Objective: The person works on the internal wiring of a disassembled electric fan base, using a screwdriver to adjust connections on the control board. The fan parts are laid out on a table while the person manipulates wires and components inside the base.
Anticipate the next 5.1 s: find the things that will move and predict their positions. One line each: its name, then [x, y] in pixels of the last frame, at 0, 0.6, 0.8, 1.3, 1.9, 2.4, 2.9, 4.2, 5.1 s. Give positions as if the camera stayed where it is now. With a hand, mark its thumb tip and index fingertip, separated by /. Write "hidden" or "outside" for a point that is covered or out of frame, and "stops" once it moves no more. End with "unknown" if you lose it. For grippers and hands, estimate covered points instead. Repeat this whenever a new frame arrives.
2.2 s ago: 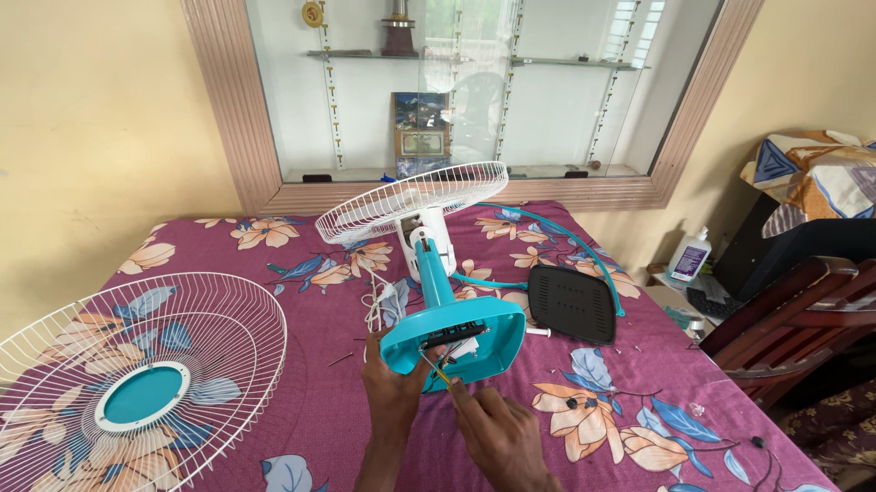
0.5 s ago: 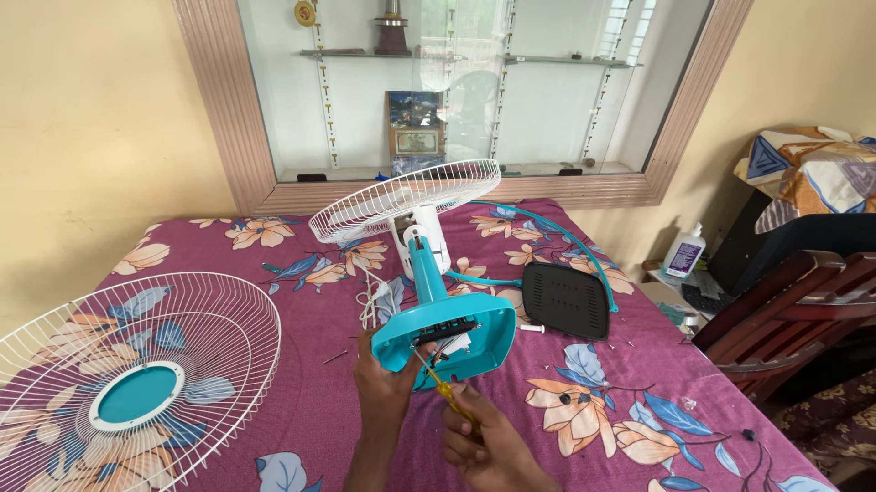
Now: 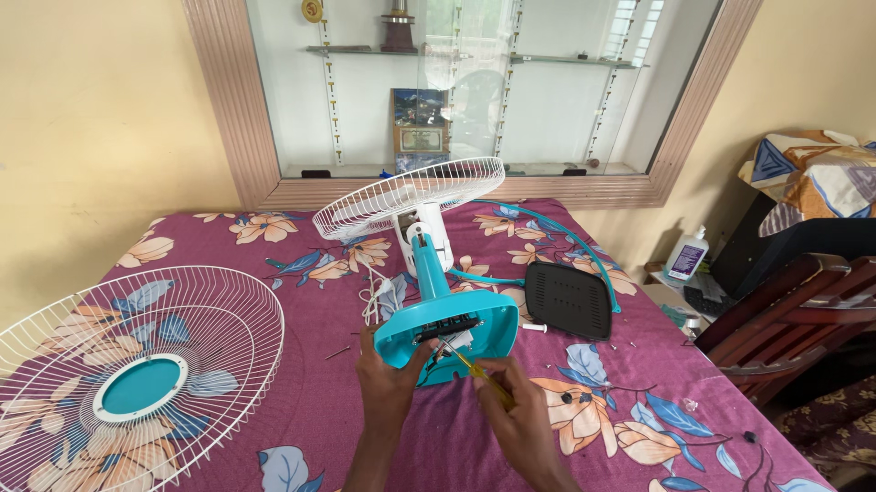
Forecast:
yellow-handled screwdriver: [478, 372] [444, 379] [444, 380] [446, 372] [445, 373] [445, 383] [444, 378] [449, 377] [437, 373]
right hand: [478, 382]/[476, 367] [454, 399]/[452, 382] [454, 401]/[453, 382] [455, 395]/[455, 373] [453, 395]/[453, 371] [446, 397]/[452, 374] [455, 385]/[454, 389] [458, 394]/[460, 377] [459, 397]/[446, 373]

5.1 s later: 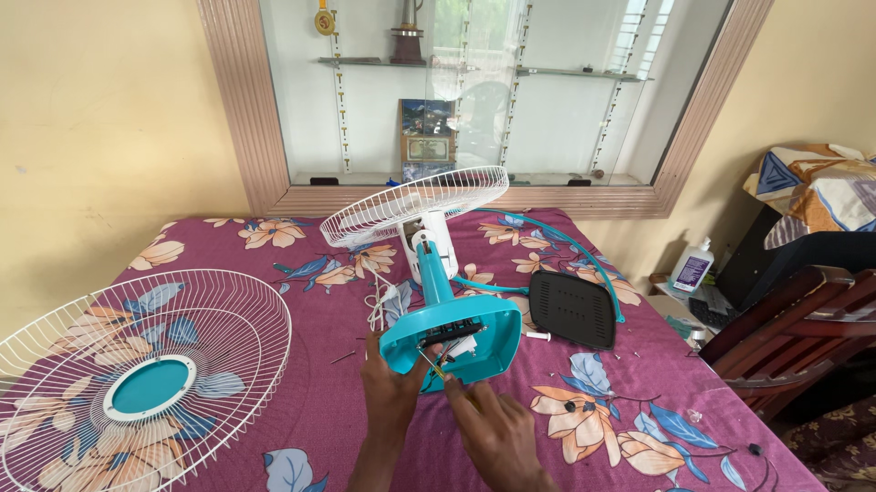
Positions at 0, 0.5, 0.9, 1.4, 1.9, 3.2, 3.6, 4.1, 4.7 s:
yellow-handled screwdriver: [443, 377] [451, 388] [447, 385] [457, 390] [477, 376] [441, 376] [437, 379] [449, 384] [446, 389]
left hand: [438, 347]/[405, 333] [445, 355]/[411, 335] [442, 353]/[411, 333] [419, 355]/[403, 333] [414, 352]/[400, 337] [382, 318]/[413, 311] stops
right hand: [465, 402]/[453, 378] [450, 399]/[454, 385] [457, 391]/[454, 394] [469, 384]/[455, 394] [484, 386]/[477, 375] [451, 399]/[451, 377] [441, 402]/[447, 382] [450, 391]/[449, 385] [467, 389]/[447, 399]

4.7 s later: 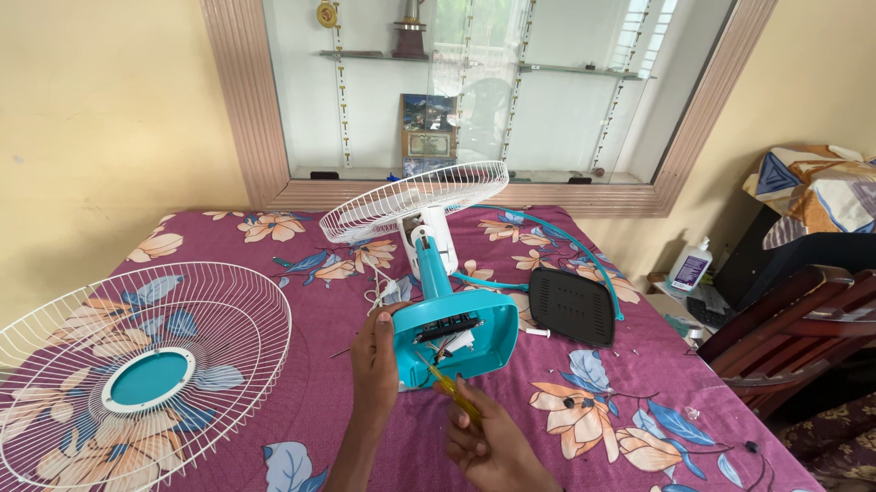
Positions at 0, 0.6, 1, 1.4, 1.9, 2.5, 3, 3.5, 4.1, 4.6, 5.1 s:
yellow-handled screwdriver: [445, 384] [444, 372] [439, 368] [438, 368] [439, 375] [433, 378] [432, 384] [458, 380] [449, 370] stops
right hand: [466, 385]/[446, 394] [458, 399]/[451, 370] [455, 394]/[447, 369] [450, 394]/[447, 367] [440, 392]/[445, 366] [436, 387]/[419, 387] [448, 385]/[427, 391] [468, 387]/[447, 385] [455, 387]/[457, 371] [455, 395]/[454, 371] [452, 393]/[454, 371]

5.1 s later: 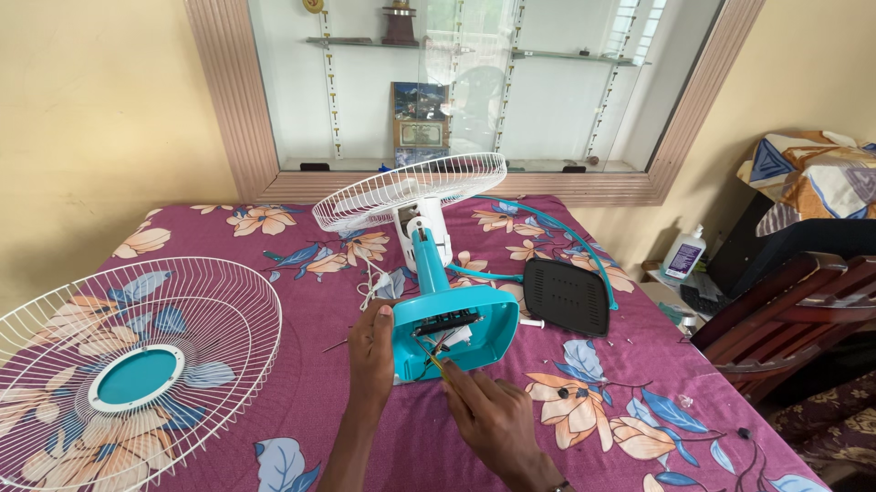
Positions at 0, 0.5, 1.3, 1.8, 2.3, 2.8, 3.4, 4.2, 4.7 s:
yellow-handled screwdriver: [439, 364] [435, 360] [431, 366] [430, 372] [466, 363] [440, 363] [436, 362] stops
right hand: [445, 386]/[447, 363] [444, 387]/[443, 359] [438, 381]/[431, 364] [445, 377]/[419, 377] [471, 373]/[469, 368] [458, 392]/[448, 365] [454, 393]/[443, 365] [453, 386]/[437, 359] [443, 391]/[437, 359]

